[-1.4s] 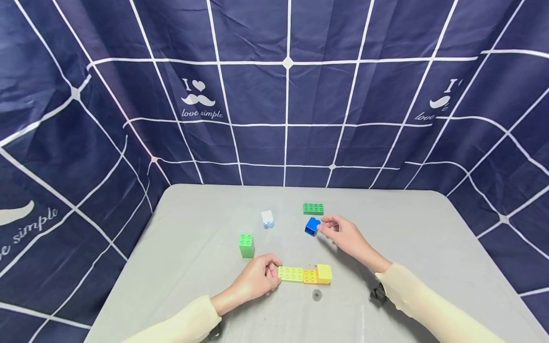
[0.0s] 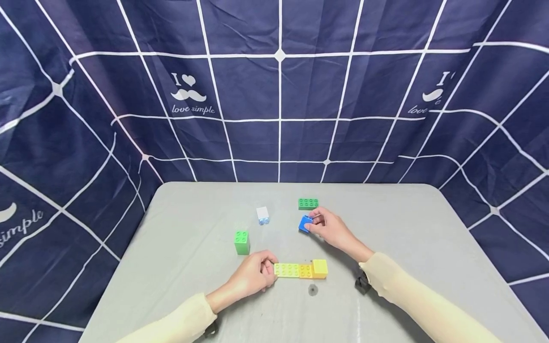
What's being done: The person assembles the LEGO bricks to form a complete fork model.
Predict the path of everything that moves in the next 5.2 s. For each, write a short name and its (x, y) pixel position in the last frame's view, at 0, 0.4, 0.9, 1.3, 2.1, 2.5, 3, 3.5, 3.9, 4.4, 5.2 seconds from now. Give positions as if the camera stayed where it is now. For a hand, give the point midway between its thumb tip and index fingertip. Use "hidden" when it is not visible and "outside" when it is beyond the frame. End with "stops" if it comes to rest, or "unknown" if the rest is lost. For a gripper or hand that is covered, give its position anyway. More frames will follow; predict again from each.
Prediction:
dark blue square brick: (305, 225) (306, 226) (307, 231) (308, 234) (308, 242) (307, 248) (304, 256) (304, 262) (303, 266) stops
right hand: (316, 223) (316, 226) (318, 230) (319, 232) (320, 242) (319, 248) (316, 256) (314, 263) (313, 268) (313, 273) (312, 273)

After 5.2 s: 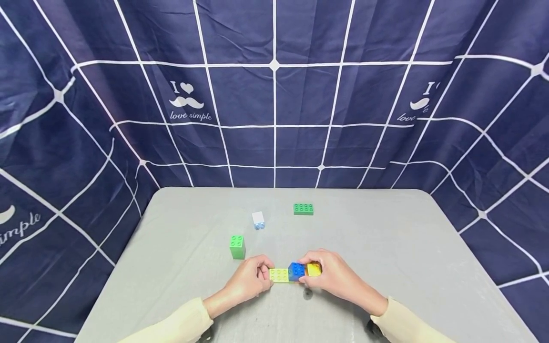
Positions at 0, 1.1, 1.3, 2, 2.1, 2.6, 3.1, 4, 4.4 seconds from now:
left hand: (279, 281) (278, 280) (280, 277) (280, 256) (280, 254) (277, 239) (272, 228) (265, 219) (265, 220)

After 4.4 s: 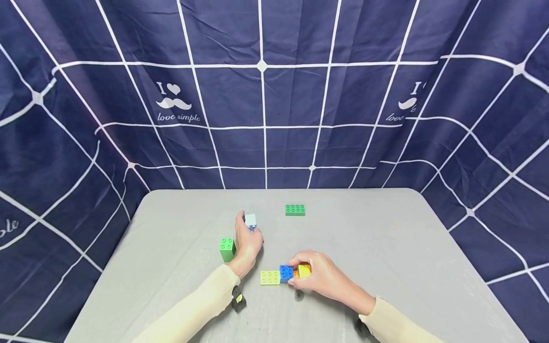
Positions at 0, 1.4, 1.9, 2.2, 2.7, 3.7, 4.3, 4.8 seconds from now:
pale blue square brick: (250, 222) (261, 227) (263, 229) (263, 229) (266, 236) (262, 259) (264, 270) (267, 274)
left hand: (256, 221) (271, 225) (273, 230) (274, 229) (278, 237) (272, 260) (274, 275) (276, 281)

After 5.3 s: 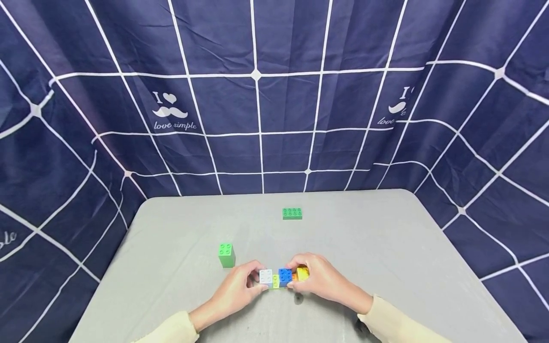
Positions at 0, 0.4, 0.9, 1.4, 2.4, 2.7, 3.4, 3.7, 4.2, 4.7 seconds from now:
flat dark green brick: (292, 213) (292, 213) (292, 213) (292, 213) (292, 214) (293, 214) (290, 221) (290, 225) (289, 236) (287, 242)
right hand: (295, 282) (296, 282) (304, 257) (315, 228) (308, 215) (307, 216) (304, 224) (305, 228) (304, 240) (302, 245)

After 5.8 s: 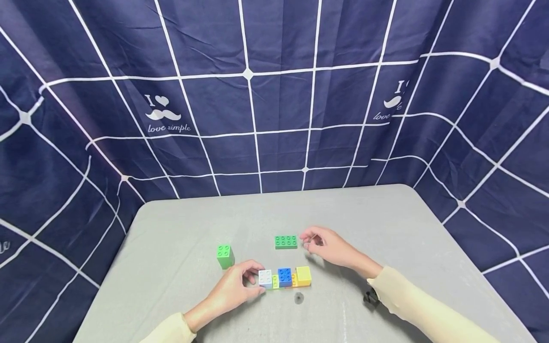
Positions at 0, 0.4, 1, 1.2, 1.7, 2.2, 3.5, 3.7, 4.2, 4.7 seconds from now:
dark blue square brick: (285, 276) (285, 276) (285, 276) (285, 274) (287, 258) (285, 247) (285, 234) stops
pale blue square brick: (265, 278) (265, 278) (265, 277) (265, 276) (267, 260) (266, 248) (268, 235) stops
lime, orange and yellow brick strip: (275, 281) (275, 281) (276, 280) (276, 279) (277, 264) (276, 252) (277, 239) stops
left hand: (273, 285) (272, 286) (273, 286) (272, 285) (276, 268) (278, 257) (283, 241) stops
right hand: (311, 245) (312, 270) (311, 284) (310, 283) (310, 264) (305, 256) (301, 242) stops

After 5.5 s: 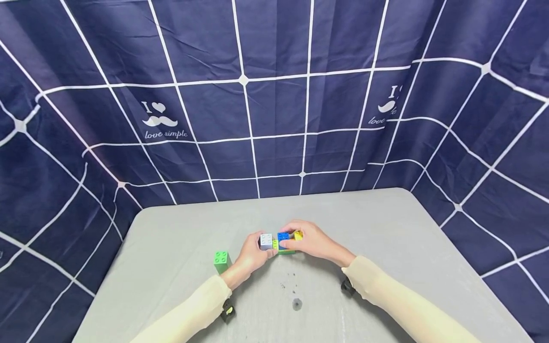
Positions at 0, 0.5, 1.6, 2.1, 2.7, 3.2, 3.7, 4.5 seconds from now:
left hand: (283, 249) (282, 247) (269, 273) (253, 290) (233, 292) (222, 274) (229, 265) (231, 267)

